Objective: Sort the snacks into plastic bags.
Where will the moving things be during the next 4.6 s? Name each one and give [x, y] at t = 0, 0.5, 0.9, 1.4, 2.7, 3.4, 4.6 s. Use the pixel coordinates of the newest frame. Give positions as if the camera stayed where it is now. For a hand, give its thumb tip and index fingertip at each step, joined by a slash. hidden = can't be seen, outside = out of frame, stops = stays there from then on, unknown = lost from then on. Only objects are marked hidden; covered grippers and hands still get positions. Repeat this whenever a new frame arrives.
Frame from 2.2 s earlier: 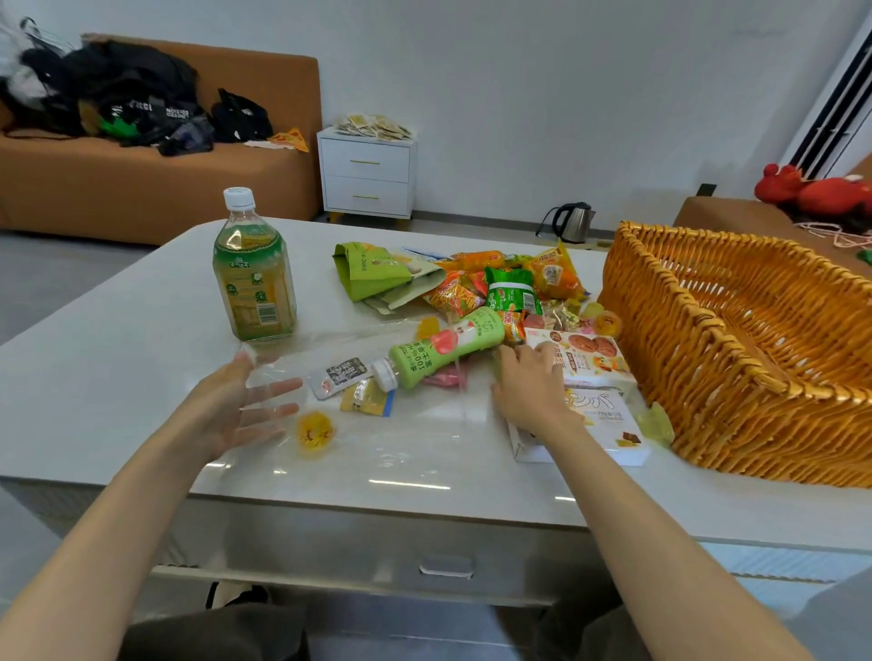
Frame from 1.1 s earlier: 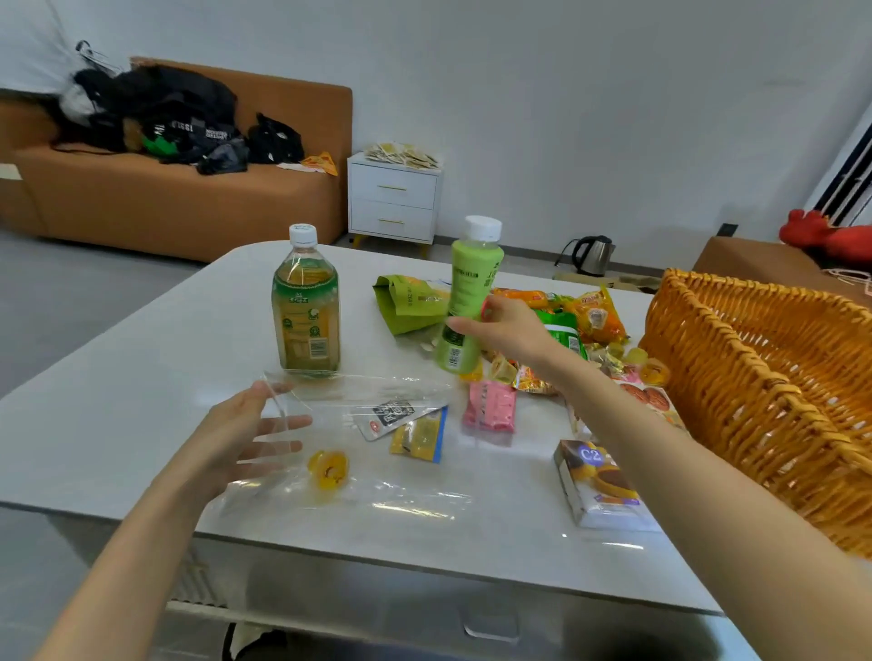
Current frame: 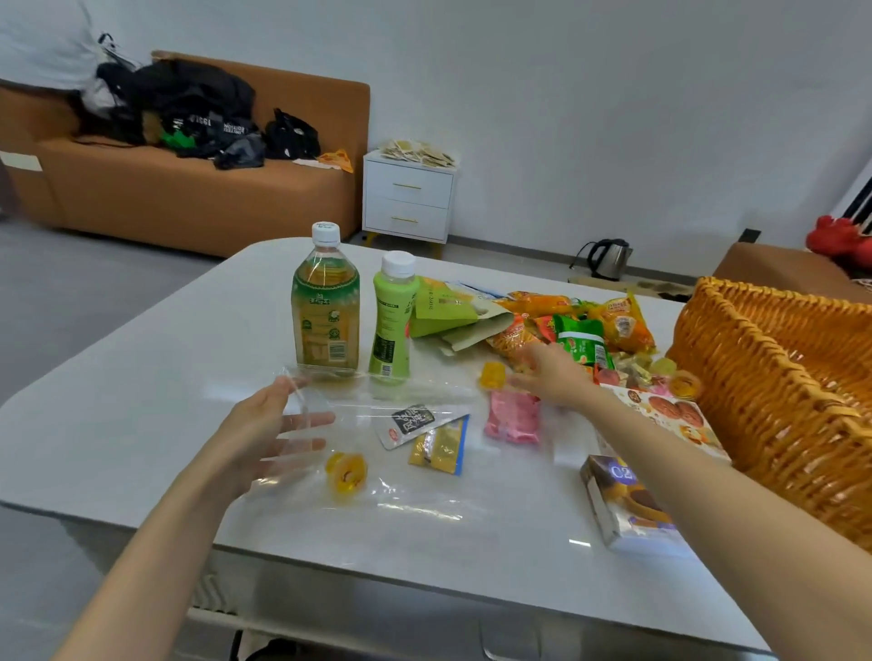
clear plastic bag: [381, 450] [411, 448] [424, 446] [515, 472] [556, 531] [562, 516] [541, 450]
white and orange cookie box: [668, 420] [668, 420] [668, 420] [668, 420] [668, 420] [668, 420] [647, 428]
yellow jelly cup: [346, 473] [383, 468] [387, 466] [454, 484] [482, 500] [485, 487] [485, 487]
yellow jelly cup: [493, 375] [486, 372] [555, 315] [572, 434] [455, 460] [402, 441] [402, 441]
left hand: [285, 369]/[312, 375] [325, 367]/[350, 373] [326, 372]/[350, 381] [404, 388]/[415, 399] [430, 381]/[412, 349] [617, 514]/[600, 452] [637, 530]/[605, 417]
right hand: [503, 381]/[513, 360] [497, 374]/[499, 354] [536, 318]/[547, 305] [577, 467]/[580, 418] [631, 467]/[616, 451] [759, 526]/[721, 466] [678, 459]/[649, 438]

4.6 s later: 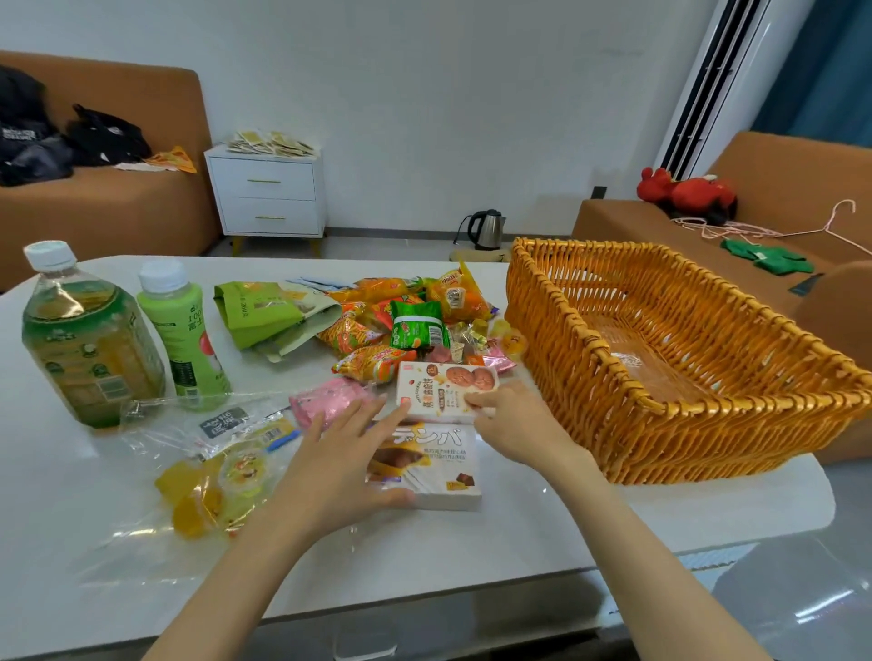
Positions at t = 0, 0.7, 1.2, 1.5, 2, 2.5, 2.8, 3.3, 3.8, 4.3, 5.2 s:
clear plastic bag: [204, 491] [204, 491] [204, 491] [204, 491] [204, 491] [204, 491] [204, 491] [204, 491] [204, 491] [204, 491] [194, 511]
yellow jelly cup: [195, 511] [195, 511] [195, 511] [195, 511] hidden hidden hidden hidden hidden hidden [176, 520]
yellow jelly cup: [180, 481] [180, 481] [180, 481] [180, 481] [180, 481] [180, 481] [180, 481] [180, 481] [180, 481] [172, 483] [159, 487]
pink jelly cup: hidden hidden [415, 318] [343, 377] [270, 356] [269, 367] [274, 371] [310, 371] [308, 371] [262, 388] [74, 445]
pale yellow jelly cup: hidden hidden [442, 340] [375, 397] [299, 378] [295, 387] [299, 392] [336, 393] [333, 392] [285, 419] [82, 492]
orange jelly cup: hidden hidden hidden hidden hidden hidden [421, 309] [426, 328] [432, 353] [439, 385] [376, 448]
orange jelly cup: [512, 346] [512, 346] [512, 346] [512, 346] [512, 346] [512, 346] [512, 346] hidden hidden hidden [409, 448]
green snack packet with white band: [418, 326] [418, 326] [418, 326] [418, 326] [406, 324] [432, 317] [434, 346] stops
left hand: [424, 494]/[406, 391] [425, 437]/[428, 390] [364, 344]/[375, 347] [340, 351]/[379, 340] [266, 323]/[292, 313] [273, 336]/[298, 326] [276, 337]/[305, 327] [314, 336]/[343, 327] [314, 337]/[343, 328] [277, 353]/[314, 354] [90, 402]/[136, 400]
right hand: [485, 412]/[467, 398] [433, 357]/[449, 344] [414, 303]/[404, 301] [349, 343]/[350, 313] [404, 320]/[395, 317] [385, 343]/[381, 323] [419, 304]/[430, 304] [499, 329]/[496, 314] [501, 323]/[495, 303] [432, 363]/[429, 355] [355, 433]/[364, 429]

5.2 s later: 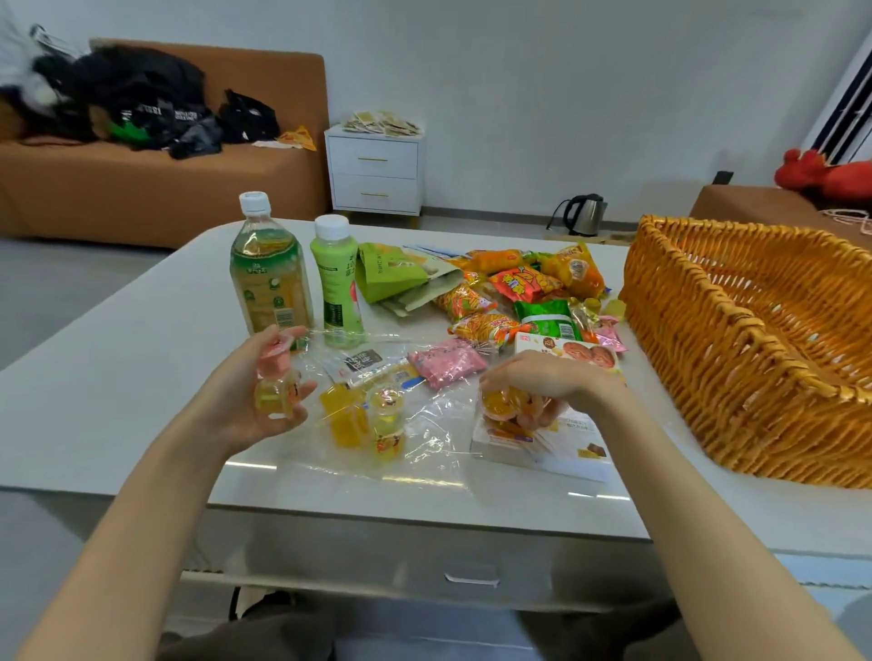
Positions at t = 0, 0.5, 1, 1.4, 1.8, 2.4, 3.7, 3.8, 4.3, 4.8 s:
clear plastic bag: [381, 416] [386, 419] [381, 417] [374, 414] [374, 415] [374, 413] [377, 408] [377, 408] [347, 417] [344, 411]
pink jelly cup: [274, 358] [292, 371] [282, 372] [276, 373] [272, 372] [271, 374] [566, 417] [563, 413] hidden hidden
pale yellow jelly cup: [275, 397] [289, 403] [284, 406] [279, 405] [275, 406] [274, 406] [511, 406] [529, 406] [548, 398] [567, 389]
orange jelly cup: [500, 402] [479, 390] [434, 395] [447, 413] [433, 418] [433, 418] [433, 418] [433, 418] hidden hidden
orange jelly cup: [533, 406] [510, 396] [472, 399] [465, 384] [457, 369] [407, 394] [425, 398] [425, 398] hidden hidden
left hand: [284, 327]/[313, 330] [308, 340]/[330, 351] [297, 349]/[325, 363] [291, 349]/[319, 362] [287, 349]/[317, 361] [284, 349]/[314, 359] [588, 385]/[562, 357] [542, 355]/[541, 345] [468, 385]/[415, 362] [436, 368]/[417, 370]
right hand: [482, 385]/[484, 386] [476, 379]/[453, 368] [427, 385]/[417, 376] [427, 398]/[415, 330] [435, 374]/[407, 338] [408, 393]/[398, 353] [634, 356]/[620, 353] [620, 356]/[606, 353] [510, 390]/[511, 380] [542, 354]/[540, 355]

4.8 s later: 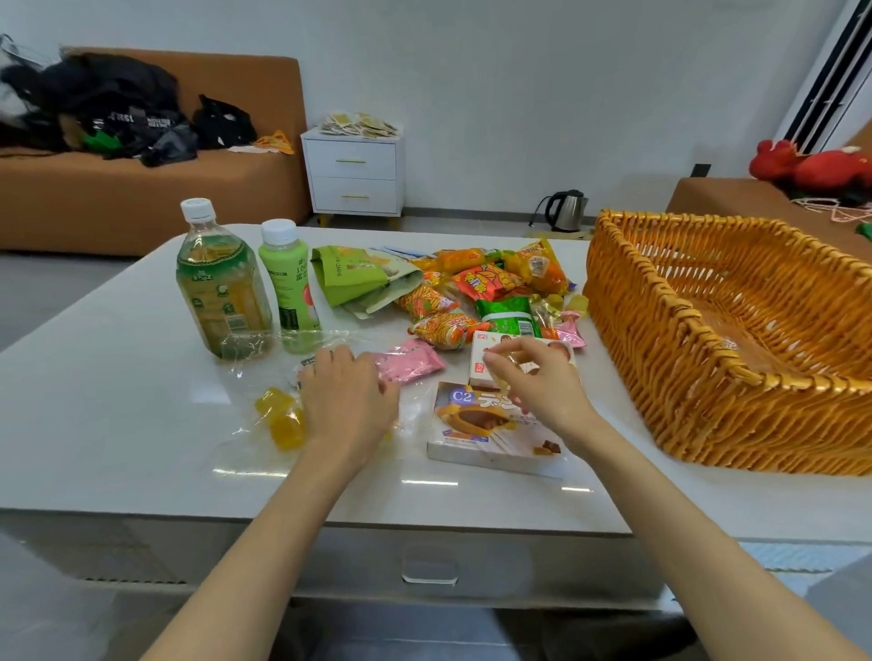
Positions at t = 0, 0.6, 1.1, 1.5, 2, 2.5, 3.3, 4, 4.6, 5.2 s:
clear plastic bag: [286, 416] [345, 411] [321, 411] [325, 413] [336, 413] [377, 335] [372, 364] [375, 368] [384, 365] [412, 408]
pink jelly cup: hidden hidden [353, 388] [378, 397] [370, 392] [375, 315] [323, 403] [307, 416] [323, 402] [333, 401]
pale yellow jelly cup: [512, 386] [398, 389] [316, 391] hidden hidden hidden hidden hidden hidden hidden
orange jelly cup: hidden [383, 424] [363, 426] [359, 428] [364, 432] hidden hidden hidden hidden hidden
left hand: [384, 369]/[368, 371] [303, 349]/[308, 347] [266, 352]/[268, 377] [255, 367]/[261, 382] [257, 367]/[261, 383] [314, 368]/[311, 363] [312, 321]/[328, 337] [288, 308]/[311, 333] [328, 344]/[337, 358] [412, 351]/[416, 318]
right hand: [487, 351]/[487, 352] [376, 366]/[377, 362] [338, 371]/[323, 352] [356, 368]/[374, 374] [410, 383]/[440, 384] [411, 245]/[403, 249] [408, 400]/[405, 359] [421, 352]/[431, 351] [436, 379]/[435, 382] [552, 328]/[551, 314]

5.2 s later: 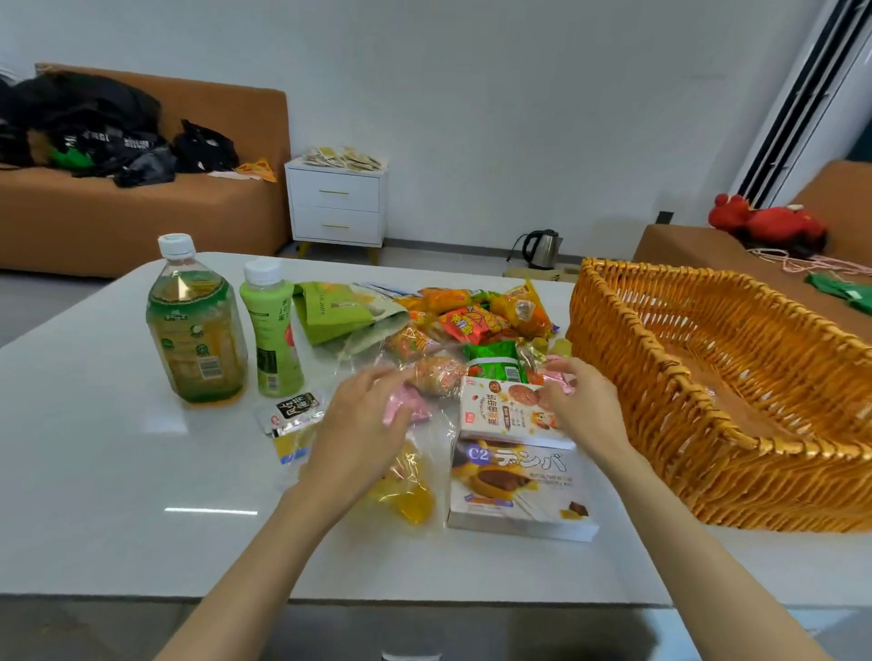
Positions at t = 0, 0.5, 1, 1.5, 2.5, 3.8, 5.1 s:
clear plastic bag: [402, 450] [371, 438] stops
pale green jelly cups: [556, 348] [556, 348] [556, 348] [549, 347] [537, 346] [574, 343] [575, 345]
left hand: [409, 396]/[414, 361] [484, 414]/[485, 374] [488, 409]/[494, 389] [488, 407]/[496, 388] [482, 404]/[492, 388] [524, 351]/[521, 330] [503, 342]/[513, 337]
right hand: [547, 374]/[545, 359] [524, 364]/[522, 361] [515, 354]/[508, 355] [541, 342]/[551, 326] [541, 353]/[536, 335] [563, 345]/[578, 338] [565, 338]/[576, 333]

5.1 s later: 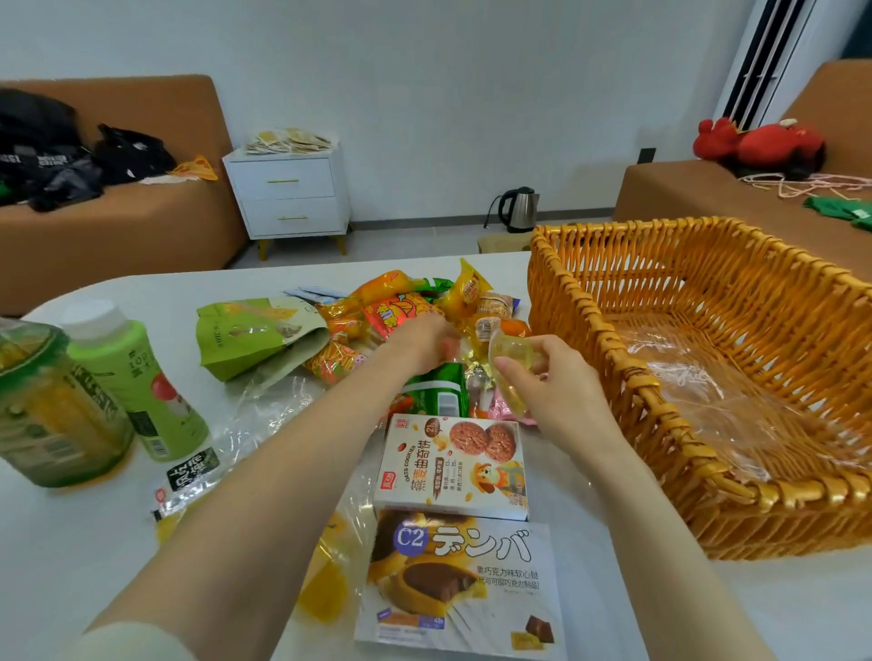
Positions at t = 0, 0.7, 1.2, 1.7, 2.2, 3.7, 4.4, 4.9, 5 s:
clear plastic bag: [300, 504] [300, 504] [300, 504] [300, 504] [309, 486] [272, 504] [206, 546] [224, 526] [228, 524]
pale green jelly cups: [512, 360] [515, 351] [479, 396] [342, 355] [294, 341] [243, 475] hidden hidden hidden
pink jelly cup: [448, 348] [457, 339] [335, 271] [142, 409] [116, 384] [92, 347] [156, 395] [268, 497] [272, 495]
orange jelly cup: hidden hidden [322, 316] [134, 465] [118, 438] [107, 403] [99, 444] [219, 536] [224, 535]
left hand: [447, 347]/[460, 339] [459, 329]/[460, 327] [337, 280]/[327, 264] [126, 424]/[122, 401] [99, 397]/[107, 372] [78, 363]/[84, 337] [162, 423]/[149, 387] [163, 401]/[156, 344] [99, 377]/[56, 299]
right hand: [500, 351]/[514, 341] [500, 344]/[514, 338] [456, 375]/[459, 376] [330, 365]/[340, 332] [279, 352]/[291, 333] [288, 346]/[304, 357] [231, 348]/[247, 359] [260, 324]/[274, 342] [261, 316]/[276, 341]

